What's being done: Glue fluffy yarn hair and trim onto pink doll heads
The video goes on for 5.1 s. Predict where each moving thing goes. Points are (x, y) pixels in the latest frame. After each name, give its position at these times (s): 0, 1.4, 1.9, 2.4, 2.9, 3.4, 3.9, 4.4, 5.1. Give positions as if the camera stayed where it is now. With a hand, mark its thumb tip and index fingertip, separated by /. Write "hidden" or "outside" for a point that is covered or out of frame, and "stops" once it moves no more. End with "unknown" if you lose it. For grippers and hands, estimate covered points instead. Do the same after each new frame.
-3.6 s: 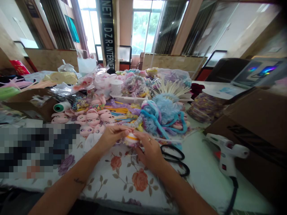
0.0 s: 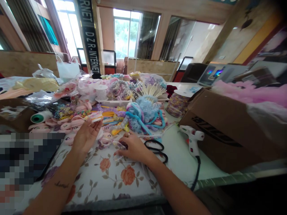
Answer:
pink doll head with yellow trim: (96, 119) (97, 121) (104, 124) (109, 139) (110, 144) (108, 160) (112, 141) (102, 129) (104, 124)
blue fluffy yarn strand: (139, 122) (139, 122) (148, 129) (140, 121) (115, 117) (133, 123) (137, 130) (127, 139) (127, 139)
black-handled scissors: (152, 149) (152, 149) (152, 149) (152, 149) (152, 149) (152, 149) (152, 149) (152, 149) (144, 154)
left hand: (91, 119)/(92, 118) (94, 122)/(97, 117) (102, 124)/(101, 122) (105, 140)/(113, 129) (107, 149)/(116, 134) (101, 169)/(119, 151) (111, 143)/(119, 130) (101, 135)/(102, 116) (108, 131)/(102, 112)

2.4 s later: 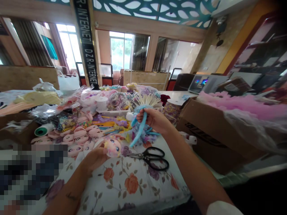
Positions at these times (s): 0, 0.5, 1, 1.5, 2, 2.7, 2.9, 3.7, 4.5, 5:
pink doll head with yellow trim: (113, 148) (115, 153) (114, 168) (116, 150) (106, 138) (107, 134) stops
blue fluffy yarn strand: (140, 130) (120, 127) (134, 131) (138, 138) (129, 147) stops
black-handled scissors: (150, 158) (150, 158) (150, 158) (150, 158) (150, 158) (145, 160) (146, 163) (148, 167) stops
left hand: (110, 149)/(115, 138) (112, 157)/(119, 143) (108, 176)/(123, 159) (115, 152)/(121, 139) (106, 144)/(105, 126) (111, 140)/(105, 123) (111, 140)/(105, 124) (108, 135)/(106, 126) (112, 136)/(110, 133) (110, 135)/(109, 131)
right hand: (143, 110)/(138, 115) (117, 126)/(113, 128) (132, 107)/(131, 110) (148, 130)/(155, 133) (142, 157)/(140, 148) (147, 165)/(141, 150) (147, 169)/(139, 154) (149, 138)/(142, 132) (141, 122)/(139, 120) (130, 126)/(131, 122)

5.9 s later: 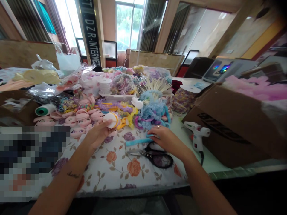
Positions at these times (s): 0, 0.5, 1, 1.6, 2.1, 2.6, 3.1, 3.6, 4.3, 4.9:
pink doll head with yellow trim: (111, 120) (109, 120) (124, 139) (127, 137) (112, 120) (115, 122) (115, 121) (113, 121) (113, 120) (116, 123)
blue fluffy yarn strand: (140, 141) (131, 141) (141, 142) (144, 137) (143, 135) stops
white hot glue gun: (198, 133) (198, 133) (198, 133) (198, 133) (198, 133) (197, 138) (197, 143) (151, 143) stops
left hand: (111, 120)/(112, 116) (109, 119)/(110, 114) (125, 139)/(127, 134) (130, 138)/(130, 132) (115, 123)/(111, 114) (112, 125)/(115, 122) (116, 125)/(111, 117) (113, 123)/(112, 117) (112, 119)/(110, 118) (112, 120)/(115, 117)
right hand: (151, 137)/(146, 137) (128, 134)/(125, 133) (146, 139)/(148, 142) (154, 137)/(151, 138) (189, 135)/(190, 134) unknown

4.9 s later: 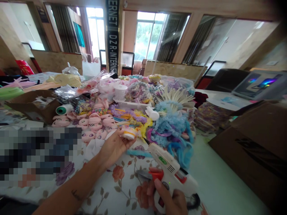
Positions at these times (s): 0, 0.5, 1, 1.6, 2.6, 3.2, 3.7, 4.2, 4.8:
white hot glue gun: (171, 172) (166, 172) (162, 174) (161, 174) (163, 174) (162, 174) (162, 174) (161, 174) (164, 174)
left hand: (124, 130)/(127, 127) (130, 136)/(128, 123) (133, 140)/(130, 126) (133, 141)/(130, 127) (133, 140)/(129, 127) (133, 140)/(130, 127) (132, 139)/(129, 127) stops
right hand: (154, 178)/(150, 192) (149, 179)/(142, 180) (148, 176)/(141, 181) (147, 176)/(142, 188) (148, 176)/(144, 195) (148, 176)/(146, 196) stops

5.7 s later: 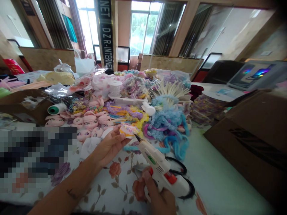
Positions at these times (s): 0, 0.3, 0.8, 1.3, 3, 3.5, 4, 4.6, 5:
pink doll head with yellow trim: (129, 131) (129, 131) (129, 130) (128, 130) (128, 129) (123, 126) (124, 127) (116, 121) (114, 121)
blue fluffy yarn strand: (159, 150) (159, 150) (159, 150) (159, 150) (159, 150) (159, 150) (159, 150) (132, 154) (158, 153)
white hot glue gun: (160, 167) (159, 167) (160, 167) (160, 166) (160, 166) (233, 170) (225, 147) (224, 151) (224, 151)
left hand: (126, 133)/(127, 121) (126, 133)/(127, 121) (125, 132)/(127, 121) (125, 131)/(127, 123) (124, 131)/(128, 125) (117, 129)/(121, 125) (118, 129)/(120, 126) (113, 123)/(113, 122) (115, 123)/(110, 122)
right hand: (143, 171)/(144, 192) (143, 171)/(142, 187) (142, 171)/(143, 192) (144, 170)/(144, 192) (143, 169)/(145, 193) (207, 168)/(204, 171) (215, 153)/(215, 154) (133, 153)/(130, 151) (130, 143)/(129, 147)

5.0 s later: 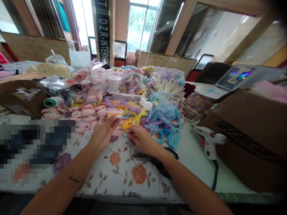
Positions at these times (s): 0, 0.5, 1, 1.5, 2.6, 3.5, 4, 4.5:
pink doll head with yellow trim: (115, 114) (123, 122) (126, 125) (126, 125) (126, 126) (132, 122) (132, 122) (130, 124)
blue fluffy yarn strand: (156, 141) (142, 134) (138, 128) (136, 128) (142, 133) (136, 129) (135, 130) (133, 133)
left hand: (116, 115)/(111, 114) (127, 123)/(118, 117) (132, 129)/(121, 120) (133, 131)/(121, 120) (132, 132)/(121, 120) (125, 121)/(122, 115) (124, 121)/(124, 115) (124, 122)/(123, 117)
right hand: (129, 135)/(129, 138) (142, 126)/(142, 127) (138, 127)/(139, 130) (138, 127)/(138, 130) (137, 128)/(134, 130) (138, 130)/(142, 126) (136, 131)/(137, 132) (135, 134)/(134, 136)

